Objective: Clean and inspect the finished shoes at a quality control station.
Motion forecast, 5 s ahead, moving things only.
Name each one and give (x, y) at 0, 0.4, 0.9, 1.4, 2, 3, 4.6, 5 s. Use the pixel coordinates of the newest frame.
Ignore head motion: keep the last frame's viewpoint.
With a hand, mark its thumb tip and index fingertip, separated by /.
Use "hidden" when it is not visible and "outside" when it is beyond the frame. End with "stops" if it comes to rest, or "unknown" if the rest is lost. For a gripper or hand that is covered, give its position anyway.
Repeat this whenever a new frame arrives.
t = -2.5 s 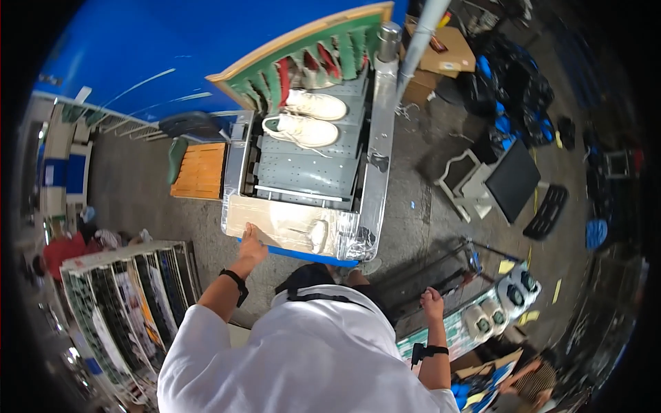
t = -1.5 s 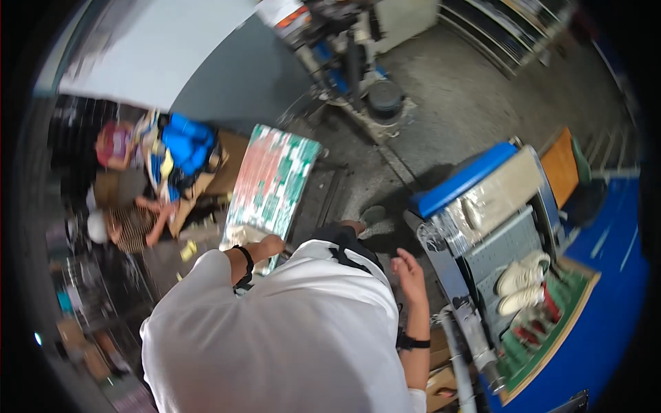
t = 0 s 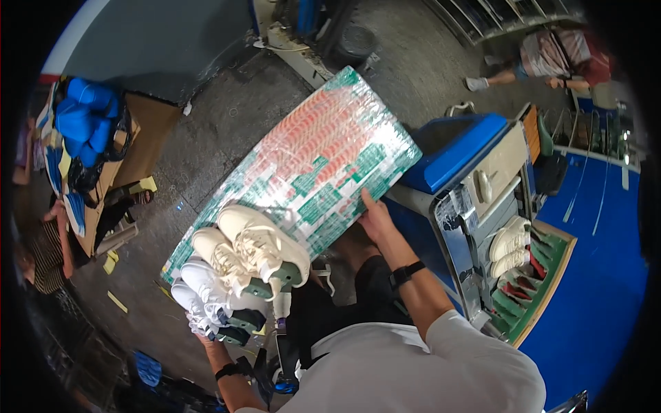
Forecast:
green and red taped cart: (305, 176) (335, 153) (358, 143) (412, 99) (418, 103) (406, 99) stops
white sneaker with navy heel: (205, 318) (224, 307) (230, 274) (298, 194) (336, 162) (311, 162) (465, 90) (470, 100)
white sneaker with navy heel: (219, 296) (239, 285) (250, 253) (319, 164) (359, 136) (341, 138) (482, 78) (484, 86)
left hand: (202, 309)/(196, 302) (191, 295)/(189, 281) (209, 264)/(210, 252) (257, 181)/(271, 178) (307, 149)/(319, 154) (295, 194)/(288, 193) (470, 115)/(456, 99) (444, 124)/(435, 108)
right hand: (364, 189)/(355, 188) (365, 177)/(359, 173) (384, 192)/(367, 192) (394, 172)/(376, 166) (375, 249)/(367, 247) (442, 305)/(443, 299) (486, 109)/(494, 98) (454, 191)/(466, 175)

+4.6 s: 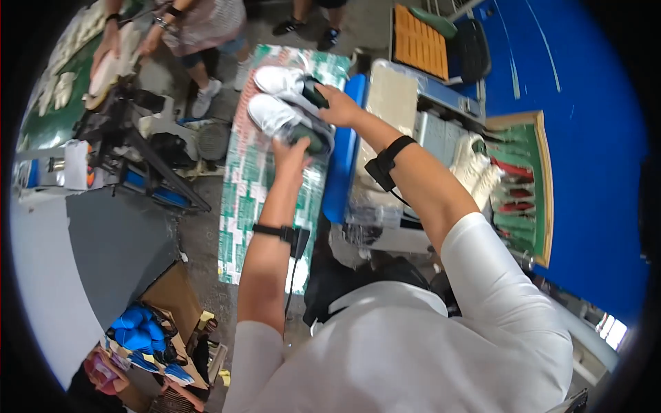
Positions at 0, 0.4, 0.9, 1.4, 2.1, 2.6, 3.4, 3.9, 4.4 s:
white-handled hook tool: hidden (357, 191) (469, 260) (484, 259) (413, 231) (425, 249) (406, 229) (398, 219) (417, 224)
cream sneaker: (468, 162) (468, 162) (455, 163) (444, 172) (391, 191) (402, 196) (390, 198) (394, 191) (393, 198)
left hand: (307, 137)/(289, 132) (301, 164)/(287, 153) (455, 178)/(443, 148) (443, 176)/(432, 157) (341, 166)/(337, 157) (401, 231)/(394, 229) (403, 173)/(402, 150) (401, 176)/(400, 155) (405, 181)/(397, 155)
right hand: (316, 111)/(316, 85) (359, 200)/(357, 178) (458, 257)/(448, 248) (490, 246)/(469, 245) (396, 237)/(406, 200) (431, 220)/(409, 225) (391, 225)/(406, 190) (385, 221)/(383, 198) (402, 224)/(415, 192)

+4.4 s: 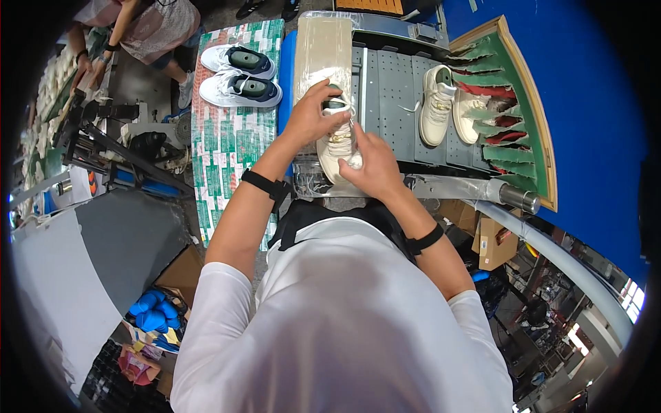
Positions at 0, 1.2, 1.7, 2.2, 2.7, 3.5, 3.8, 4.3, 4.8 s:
white-handled hook tool: (354, 159) (359, 160) (360, 161) (345, 178) (339, 189) (340, 182) (391, 205) (429, 219) (397, 180)
cream sneaker: (335, 136) (335, 132) (337, 134) (336, 132) (335, 132) (271, 142) (243, 133) (232, 133) (232, 133)
cream sneaker: (436, 105) (436, 105) (436, 105) (436, 105) (436, 105) (436, 105) (436, 105) (432, 99) (342, 118)
left hand: (348, 116)/(338, 92) (346, 114)/(338, 90) (345, 114)/(338, 89) (346, 114)/(340, 90) (344, 115)/(337, 90) (279, 148)/(268, 127) (246, 140)/(245, 119) (444, 113)/(419, 93) (352, 130)/(321, 105)
right hand: (345, 162)/(358, 126) (346, 164)/(358, 132) (349, 164)/(364, 134) (335, 180)/(346, 139) (331, 197)/(339, 157) (327, 164)/(323, 172) (386, 182)/(376, 191) (423, 219)/(421, 209) (391, 185)/(392, 167)

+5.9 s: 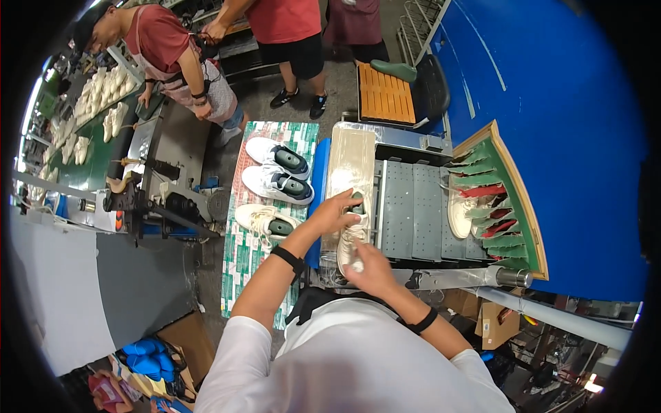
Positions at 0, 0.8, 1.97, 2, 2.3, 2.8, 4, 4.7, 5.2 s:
white-handled hook tool: (356, 265) (366, 264) (343, 252) (344, 254) (356, 254) (344, 259) (352, 270) (401, 279) (406, 289)
cream sneaker: (352, 235) (355, 239) (354, 221) (356, 221) (348, 230) (351, 220) (352, 229) (283, 266) (258, 251)
left hand: (359, 222)/(363, 201) (361, 220)/(363, 199) (358, 221)/(355, 204) (358, 221)/(355, 203) (360, 217)/(358, 200) (362, 219)/(360, 201) (360, 220)/(353, 200) (286, 274)/(296, 239) (337, 230)/(341, 216)
right hand: (345, 269)/(357, 238) (360, 266)/(371, 235) (335, 257)/(346, 243) (335, 258)/(346, 245) (347, 256)/(354, 232) (338, 265)/(349, 235) (342, 276)/(347, 252) (397, 279)/(403, 266) (397, 290)/(407, 274)

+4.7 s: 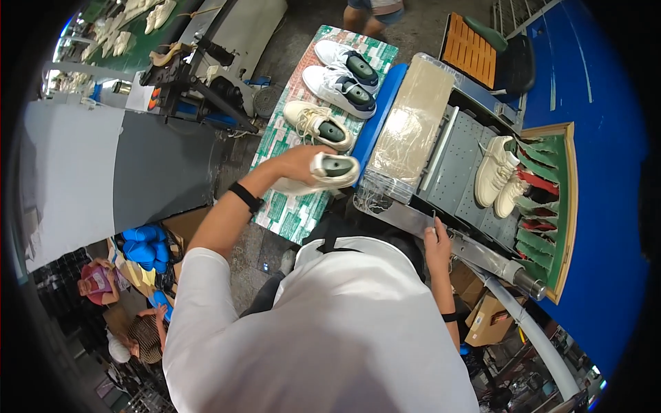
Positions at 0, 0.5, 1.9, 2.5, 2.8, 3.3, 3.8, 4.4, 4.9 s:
white-handled hook tool: (432, 229) (433, 242) (414, 208) (398, 187) (403, 205) (429, 235) (409, 218) (422, 191) (404, 200)
cream sneaker: (318, 172) (292, 153) stops
cream sneaker: (495, 171) (495, 171) (404, 164) (402, 163) (402, 169) (403, 168) (402, 169) (399, 171) (383, 158)
left hand: (317, 184)/(338, 150) (385, 154)/(393, 141) (390, 174)/(378, 152) (409, 152)/(420, 138) (411, 153)/(419, 137) (417, 150)/(416, 134) (416, 152)/(414, 135) (413, 152)/(407, 125) (389, 164)/(375, 136)
right hand: (428, 228)/(437, 217) (425, 238)/(439, 227) (402, 209)/(420, 182) (388, 187)/(405, 161) (390, 207)/(403, 181) (419, 237)/(435, 208) (401, 219)/(421, 190) (413, 189)/(420, 179) (418, 178)/(402, 179)

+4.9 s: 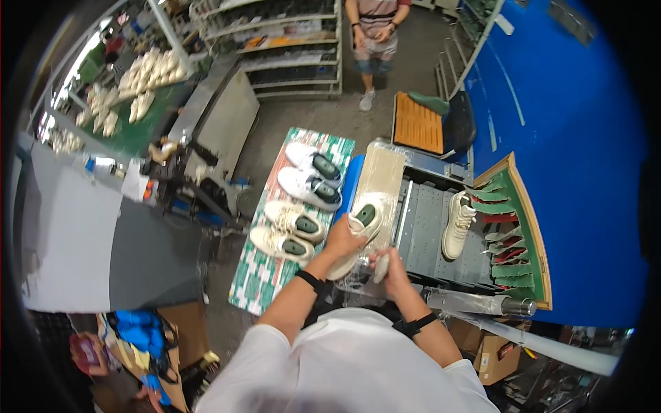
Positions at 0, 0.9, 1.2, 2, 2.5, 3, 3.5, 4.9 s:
white-handled hook tool: (380, 268) (425, 310) (438, 323) (399, 287) (384, 269) (371, 262) (378, 265) (391, 281)
cream sneaker: (356, 235) (257, 275) stops
cream sneaker: (458, 225) (458, 225) (476, 217) (405, 240) (372, 238) (366, 228) (371, 237) (374, 241)
left hand: (363, 240)/(349, 218) (358, 265)/(360, 251) (465, 234)/(453, 211) (377, 239)/(364, 219) (357, 218)/(355, 212) (332, 186)/(320, 176) (378, 224)/(377, 207) (385, 227)/(383, 210)
right hand: (389, 248)/(377, 251) (399, 291)/(394, 289) (440, 314)/(435, 308) (399, 273)/(393, 268) (376, 274)/(385, 252) (366, 264)/(375, 235) (367, 268)/(378, 243) (384, 284)/(393, 259)

